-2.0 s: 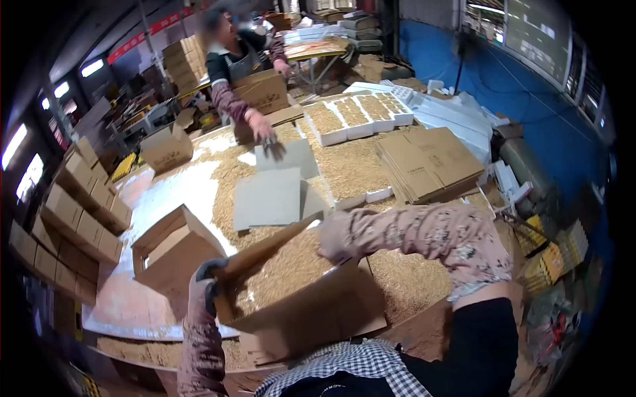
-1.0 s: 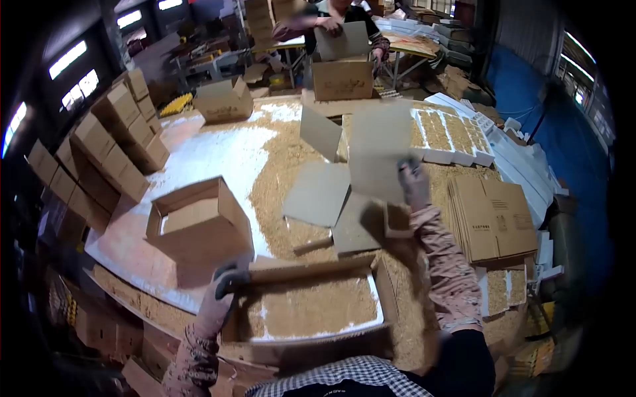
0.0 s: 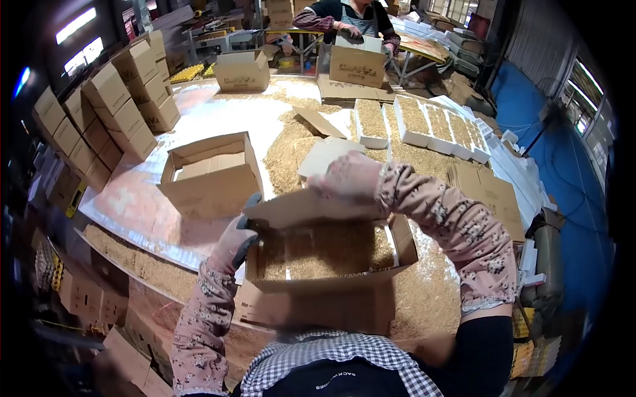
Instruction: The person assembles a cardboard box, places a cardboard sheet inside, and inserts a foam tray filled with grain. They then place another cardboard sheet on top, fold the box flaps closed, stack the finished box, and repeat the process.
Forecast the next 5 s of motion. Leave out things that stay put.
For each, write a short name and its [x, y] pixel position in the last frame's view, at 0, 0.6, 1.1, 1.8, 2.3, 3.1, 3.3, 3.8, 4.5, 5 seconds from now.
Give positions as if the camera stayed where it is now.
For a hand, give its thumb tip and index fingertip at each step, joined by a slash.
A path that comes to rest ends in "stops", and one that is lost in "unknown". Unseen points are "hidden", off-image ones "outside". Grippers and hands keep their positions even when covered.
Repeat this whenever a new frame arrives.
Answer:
brown cardboard box: [326, 248] [326, 257] [335, 262] [337, 265] [329, 264] [316, 230] [244, 103] [189, 138] [200, 141] [200, 141]
brown cardboard box: [318, 310] [318, 310] [318, 310] [318, 310] [318, 310] [318, 310] [318, 310] [318, 310] [318, 310] [358, 249]
gray-brown cardboard sheet: [303, 208] [305, 230] [317, 261] [338, 267] [328, 266] [332, 245] [332, 245] [332, 245] hidden hidden
left hand: [257, 236]/[261, 203] [265, 230]/[270, 209] [281, 230]/[281, 209] [303, 287]/[317, 253] [306, 288]/[308, 274] [252, 233]/[257, 209] [174, 116]/[192, 102] [134, 154]/[143, 151] [156, 216]/[162, 212] [284, 237]/[271, 227]
right hand: [327, 187]/[325, 186] [352, 233]/[347, 229] [350, 287]/[333, 266] [376, 292]/[370, 271] [356, 279]/[356, 266] [387, 220]/[368, 212] [309, 123]/[300, 123] [256, 124]/[257, 126] [311, 169]/[315, 163] [435, 229]/[440, 215]

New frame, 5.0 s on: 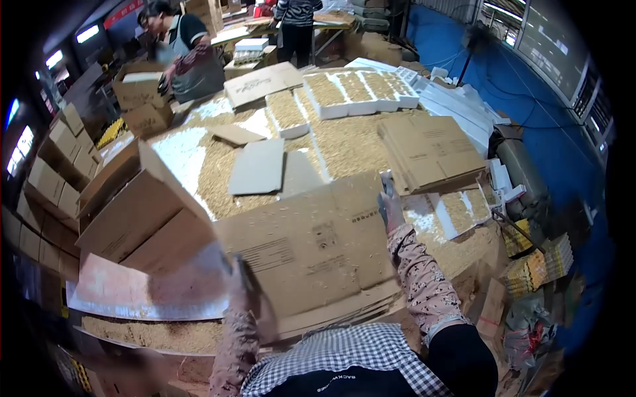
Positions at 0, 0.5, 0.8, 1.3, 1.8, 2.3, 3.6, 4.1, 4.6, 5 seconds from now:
brown cardboard box: [308, 243] [328, 243] [333, 238] [339, 244] [339, 241] [320, 232] [336, 253] [364, 275] [319, 262] [316, 244]
white foam tray of grain: [455, 213] [455, 213] [455, 213] [455, 213] [455, 213] [455, 213] [467, 227] [377, 232] [307, 249] [307, 249]
left hand: [236, 259]/[222, 254] [264, 251]/[260, 231] [234, 232]/[226, 211] [386, 265]/[407, 247] [326, 247]/[307, 192] [235, 278]/[242, 267] [263, 256]/[262, 228] [317, 259]/[307, 224] [271, 274]/[267, 243] [246, 250]/[240, 230]
right hand: [376, 194]/[377, 178] [378, 218]/[381, 193] [437, 215]/[419, 222] [370, 165]/[361, 140] [409, 212]/[399, 201] [273, 298]/[279, 285] [498, 260]/[497, 249] [439, 221]/[427, 193] [397, 216]/[399, 195] [477, 210]/[487, 221]

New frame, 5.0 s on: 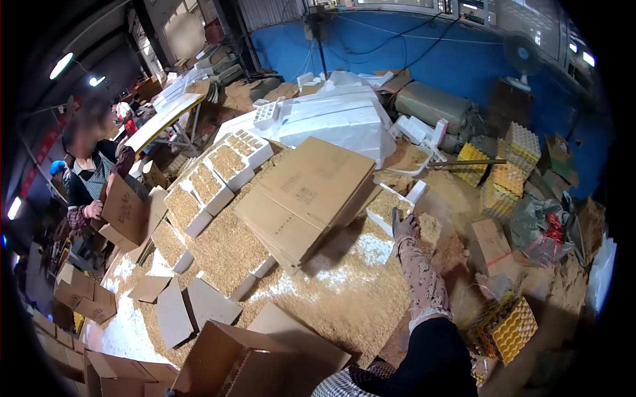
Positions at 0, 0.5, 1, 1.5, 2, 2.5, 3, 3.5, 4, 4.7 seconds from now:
brown cardboard box: [243, 365] [233, 373] [225, 386] outside outside outside outside outside outside outside
gray-brown cardboard sheet: [174, 314] [174, 314] [174, 314] [174, 314] [174, 315] [127, 289] [195, 372] [204, 364] [240, 392] [244, 391]
white foam tray of grain: [390, 208] [392, 225] [316, 283] [228, 374] outside outside outside outside hidden hidden
left hand: outside/[173, 392] outside/[174, 389] outside/[169, 391] outside outside outside outside outside outside outside
right hand: [393, 214]/[415, 213] [413, 234]/[430, 217] [400, 296]/[389, 277] [248, 368]/[238, 336] [155, 310]/[173, 305] [127, 314]/[114, 303] [166, 385]/[159, 386] [177, 384]/[171, 386] outside outside

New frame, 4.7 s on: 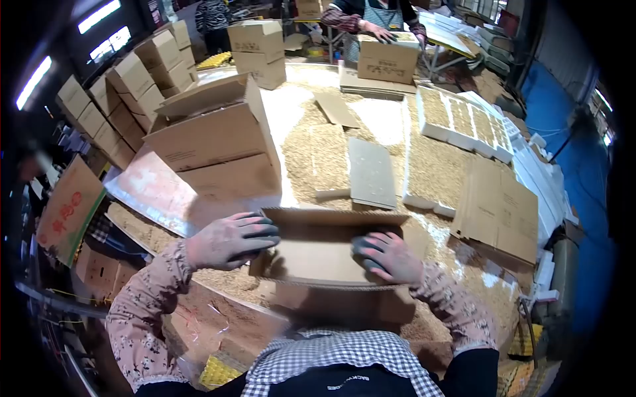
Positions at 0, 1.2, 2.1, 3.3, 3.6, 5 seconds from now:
brown cardboard box: [207, 124] [207, 124] [207, 124] [217, 145] [213, 151] [122, 131]
brown cardboard box: [234, 179] [234, 179] [234, 179] [231, 183] [231, 184] [144, 151]
brown cardboard box: [333, 250] [165, 36] [163, 71] [191, 78] [192, 78] [103, 108]
left hand: [261, 261]/[282, 245] [89, 68]/[97, 59] [138, 130]/[147, 120] [175, 162]/[182, 155] [159, 164]/[159, 160] [145, 191]/[139, 185]
right hand: [369, 270]/[360, 251] [211, 74]/[215, 70] [215, 47]/[221, 47] [272, 151]/[272, 147] [274, 152]/[274, 150] [135, 159]/[154, 147]

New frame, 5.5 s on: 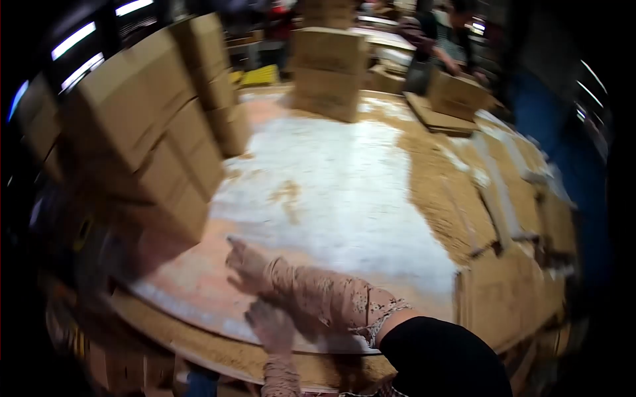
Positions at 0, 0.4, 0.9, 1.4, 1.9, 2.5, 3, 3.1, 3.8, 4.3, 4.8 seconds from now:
brown cardboard box: [507, 298] [507, 298] [507, 298] [507, 298] [511, 299] [581, 274] [581, 268] [586, 274] [578, 274] [559, 284] [534, 275]
stack of flattened cardboard boxes: [552, 223] [552, 223] [553, 229] [556, 282] [559, 287] stops
left hand: [286, 315]/[264, 303] [366, 306]/[350, 296] [507, 290]/[503, 272] [509, 294]/[509, 274] [460, 284]/[444, 277] [557, 278]/[560, 251] [564, 255]/[573, 234] [573, 280]/[583, 266] [563, 273]/[563, 244] [521, 286]/[514, 276] [555, 274]/[545, 267]
right hand: [233, 269]/[227, 254] [512, 264]/[521, 251] [562, 244]/[554, 248] [565, 304]/[561, 301] [536, 269]/[537, 263] [575, 257]/[582, 242] [585, 263]/[576, 265] [578, 265]/[573, 260] [565, 265]/[559, 257] [560, 295]/[560, 286] [556, 229]/[554, 231]

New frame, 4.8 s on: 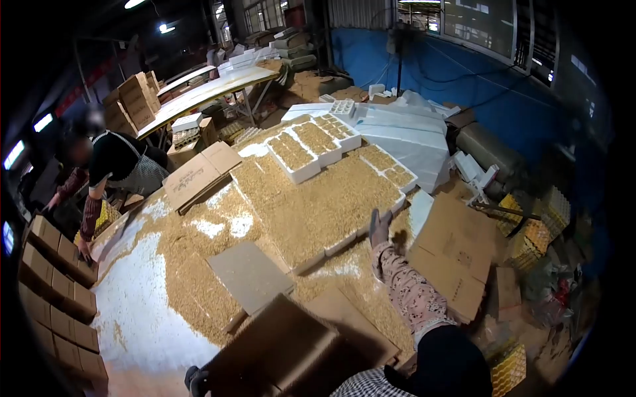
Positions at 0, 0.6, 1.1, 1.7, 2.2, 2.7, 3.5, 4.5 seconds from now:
brown cardboard box: [278, 352] [270, 339] [269, 356] [314, 374] [293, 352] [277, 333] [275, 373] [256, 374]
white foam tray of grain: [366, 206] [360, 184] [323, 252] [290, 349] [273, 344] [273, 344] hidden hidden
white foam tray of grain: [356, 179] [356, 179] [356, 179] [356, 179] [357, 186] [358, 191] [271, 335] [260, 376]
left hand: [212, 391]/[207, 376] [202, 376]/[194, 360] [208, 367]/[201, 344] [234, 392]/[223, 364] unknown
right hand: [373, 213]/[380, 211] [376, 200]/[385, 201] [409, 225]/[392, 224] [331, 319]/[326, 312] unknown

